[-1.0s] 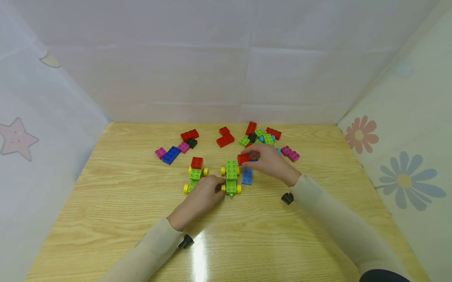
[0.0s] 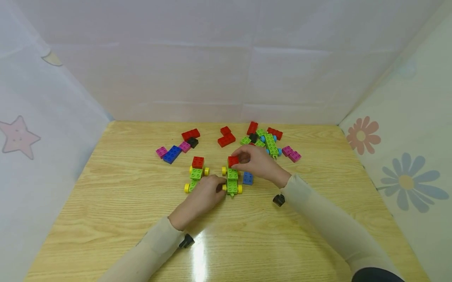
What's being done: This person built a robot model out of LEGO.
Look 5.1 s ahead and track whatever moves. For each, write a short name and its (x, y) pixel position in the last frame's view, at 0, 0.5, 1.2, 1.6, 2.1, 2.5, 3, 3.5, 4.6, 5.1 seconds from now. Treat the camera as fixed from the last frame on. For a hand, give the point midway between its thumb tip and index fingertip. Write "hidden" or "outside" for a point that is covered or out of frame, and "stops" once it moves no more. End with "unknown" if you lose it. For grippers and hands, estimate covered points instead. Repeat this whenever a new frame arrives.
small red square brick: (233, 161) (233, 162) (234, 163) (234, 164) (234, 164) (234, 163) (233, 164) (227, 162) (224, 159) (224, 159)
left hand: (221, 189) (224, 185) (227, 178) (226, 178) (226, 178) (226, 177) (225, 178) (218, 182) (219, 187) (220, 187)
right hand: (226, 162) (226, 164) (226, 165) (226, 166) (226, 166) (225, 166) (225, 165) (219, 163) (225, 157) (241, 168)

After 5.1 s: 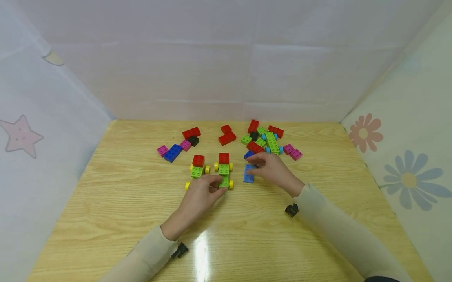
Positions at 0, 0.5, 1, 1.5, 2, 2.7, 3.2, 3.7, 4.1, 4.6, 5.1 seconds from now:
light blue flat plate: (249, 174) (249, 174) (252, 176) (250, 183) (249, 184) (249, 190) (251, 190) (252, 190) (253, 191) (257, 193) (257, 194)
left hand: (220, 186) (220, 186) (220, 186) (211, 184) (218, 190) (238, 190) (237, 195) (237, 194) (241, 194) stops
right hand: (241, 166) (243, 172) (245, 175) (249, 181) (249, 183) (250, 188) (257, 161) (252, 145) (249, 146) stops

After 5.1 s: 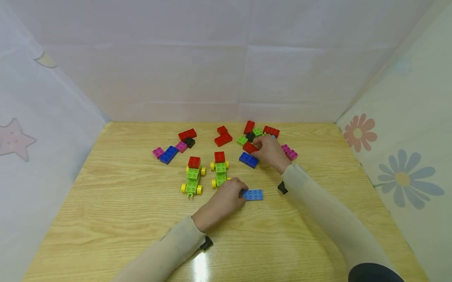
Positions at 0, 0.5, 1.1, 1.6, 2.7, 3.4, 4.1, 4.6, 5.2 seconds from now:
red rectangular brick: (251, 148) (252, 148) (257, 157) (263, 173) (264, 192) stops
right hand: (246, 149) (248, 148) (251, 157) (259, 174) (258, 193) (252, 193) stops

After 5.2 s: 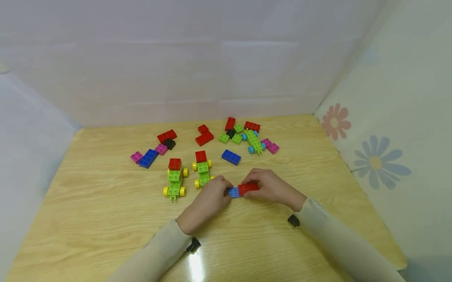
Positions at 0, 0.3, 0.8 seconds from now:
light blue flat plate: (237, 193) (241, 193) (259, 189)
red rectangular brick: (249, 189) (254, 189) (271, 185)
left hand: (226, 192) (231, 190) (243, 137)
right hand: (237, 191) (242, 190) (259, 186)

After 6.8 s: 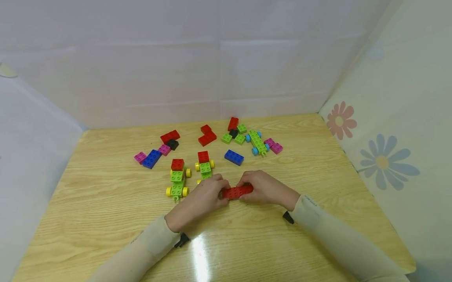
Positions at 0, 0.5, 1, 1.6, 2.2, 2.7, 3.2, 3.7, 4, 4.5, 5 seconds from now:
green car with yellow wheels and red top brick: (177, 179) (177, 179) (177, 179) (177, 179) (173, 179) (171, 189) (168, 201) (168, 206) stops
light blue flat plate: hidden hidden hidden hidden hidden hidden (223, 191) (202, 189) (195, 189) (192, 188) hidden
red rectangular brick: (248, 189) (248, 190) (248, 190) (248, 191) (247, 190) (246, 190) (234, 181) (214, 179) (209, 178) (204, 179) (204, 180)
red rectangular brick: (231, 193) (230, 193) (230, 194) (231, 194) (230, 193) (229, 192) (214, 185) (194, 182) (187, 182) (184, 182) (183, 183)
left hand: (223, 196) (223, 196) (210, 190) (167, 162) (169, 165) (167, 173) (167, 184) (170, 187) stops
right hand: (233, 195) (235, 194) (235, 194) (235, 195) (234, 193) (233, 193) (220, 186) (199, 183) (193, 182) (189, 183) (189, 185)

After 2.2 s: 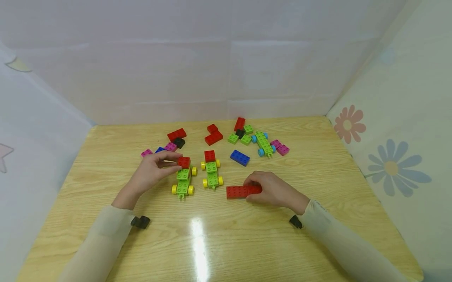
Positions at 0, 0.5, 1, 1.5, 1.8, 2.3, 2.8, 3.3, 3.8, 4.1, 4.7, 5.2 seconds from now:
green car with yellow wheels and red top brick: (184, 177) (183, 186) (182, 196) (186, 200) (186, 201) (186, 201) (187, 201) (187, 201) (187, 201) (187, 201) (186, 200) (177, 195)
light blue flat plate: hidden hidden (228, 191) (207, 188) (201, 188) (198, 187) hidden hidden hidden hidden (197, 187) (192, 181)
red rectangular brick: (253, 190) (252, 191) (240, 181) (220, 178) (215, 177) (210, 178) (210, 179) (209, 179) (208, 179) (207, 179) (211, 177) (204, 171)
red rectangular brick: (235, 193) (234, 192) (220, 184) (200, 181) (194, 181) (190, 181) (189, 182) (189, 181) (187, 182) (188, 182) (187, 181) (180, 175)
left hand: (175, 163) (174, 171) (173, 182) (176, 185) (178, 186) (178, 186) (178, 186) (176, 183) (175, 184) (175, 185) (173, 184) (164, 179)
right hand: (239, 193) (238, 193) (225, 185) (205, 182) (199, 181) (195, 182) (195, 183) (195, 183) (194, 183) (194, 183) (197, 181) (202, 173)

